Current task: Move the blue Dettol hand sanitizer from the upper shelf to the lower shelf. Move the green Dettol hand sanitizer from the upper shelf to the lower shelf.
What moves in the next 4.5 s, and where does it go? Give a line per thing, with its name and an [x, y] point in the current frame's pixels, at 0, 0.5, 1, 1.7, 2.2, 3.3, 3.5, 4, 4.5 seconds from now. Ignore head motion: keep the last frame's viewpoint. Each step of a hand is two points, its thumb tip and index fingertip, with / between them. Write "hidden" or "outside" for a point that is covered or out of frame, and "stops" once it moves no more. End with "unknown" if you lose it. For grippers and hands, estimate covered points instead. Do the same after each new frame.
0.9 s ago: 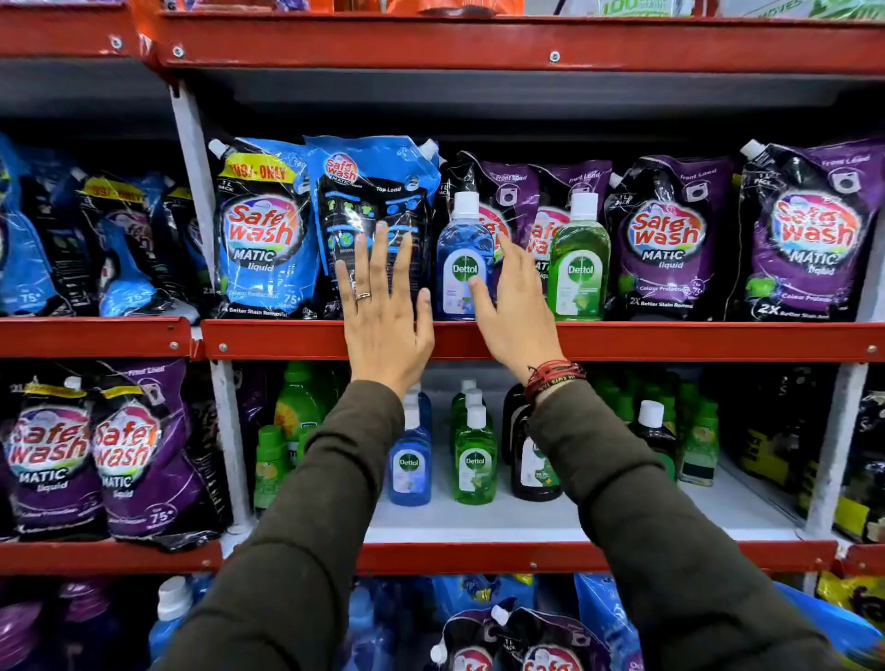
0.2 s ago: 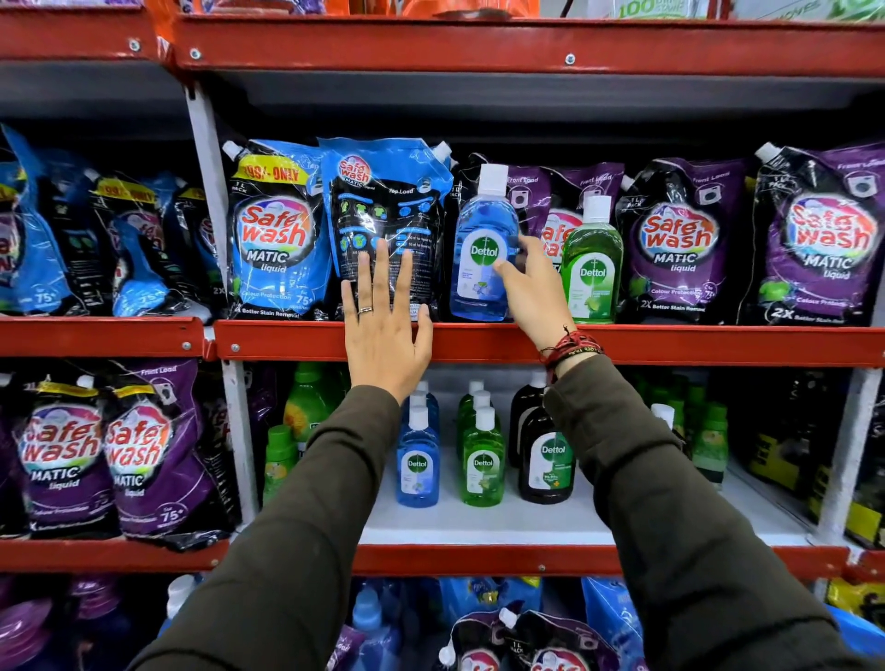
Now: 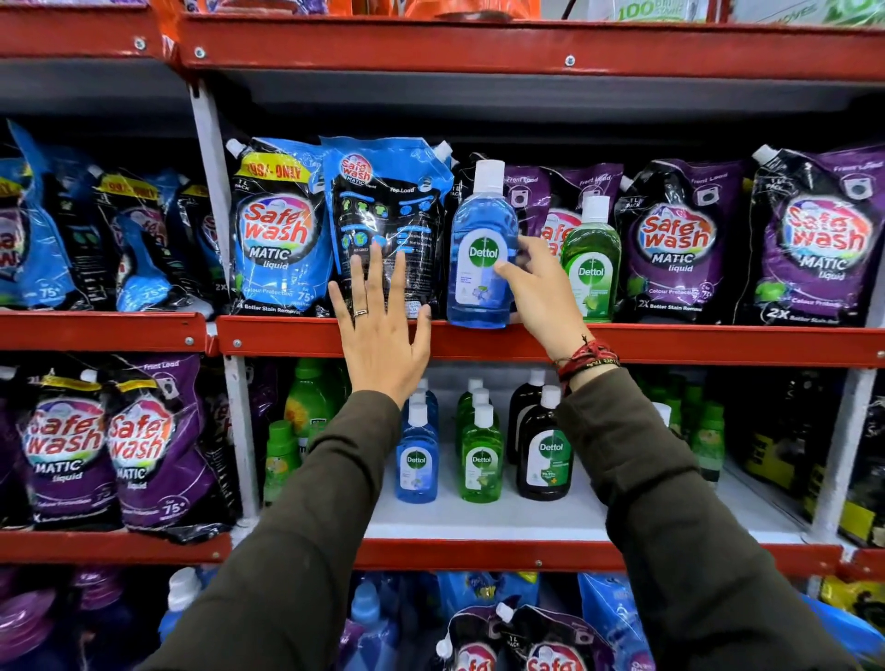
blue Dettol bottle: [483, 252] [456, 396] [423, 473] [410, 481] stops
green Dettol bottle: [592, 267] [592, 267] [592, 267] [592, 267] [592, 267] [592, 258] [590, 270] [549, 376] [492, 473]
left hand: [421, 307]/[395, 254] [401, 433]/[388, 386] [390, 534]/[377, 505] [389, 530]/[370, 491] [481, 425]/[460, 374] [512, 356]/[492, 317] [514, 371]/[495, 332] [485, 431]/[474, 382] [472, 557]/[464, 527]
right hand: [497, 264]/[500, 245] [470, 410]/[473, 383] [438, 489]/[440, 471] [437, 485]/[443, 459] [519, 409]/[534, 378] [605, 274]/[616, 234] [607, 285]/[615, 244] [564, 389]/[574, 348] [505, 484]/[512, 451]

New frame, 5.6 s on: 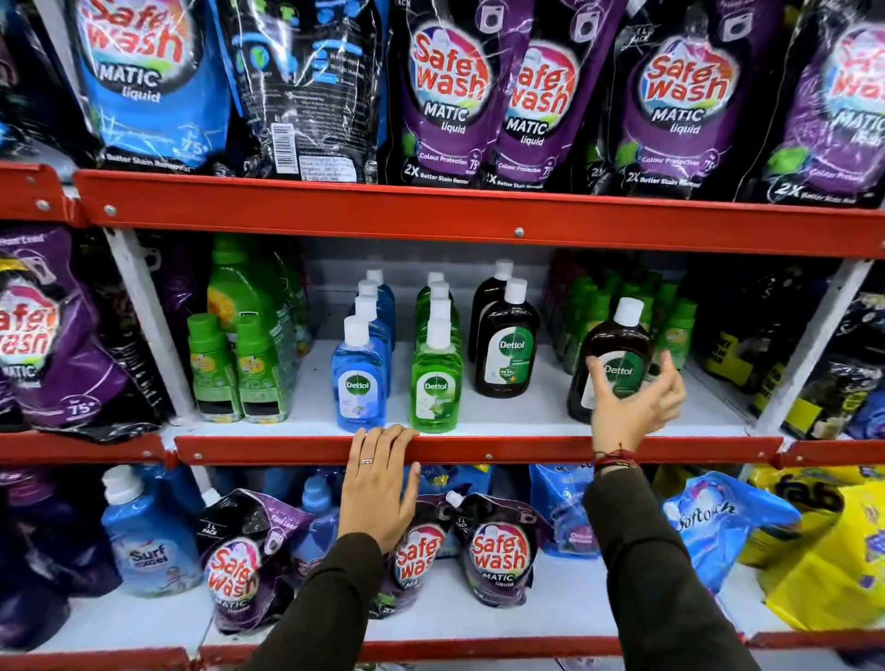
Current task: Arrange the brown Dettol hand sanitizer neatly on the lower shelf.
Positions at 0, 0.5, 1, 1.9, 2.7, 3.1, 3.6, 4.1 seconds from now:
brown Dettol bottle: [611, 365] [606, 367] [526, 368] stops
left hand: [414, 465]/[406, 435] [417, 465]/[407, 435] [416, 465]/[408, 434] [512, 382]/[485, 365] [411, 380]/[401, 359] [420, 380]/[409, 365] [376, 393]/[373, 367] [333, 382]/[326, 365]
right hand: [590, 359]/[653, 357] [602, 375]/[629, 367] [533, 385]/[549, 360] [549, 369]/[537, 359] [482, 387]/[473, 370] [464, 388]/[463, 371] [449, 399]/[454, 380] [374, 387]/[384, 374]

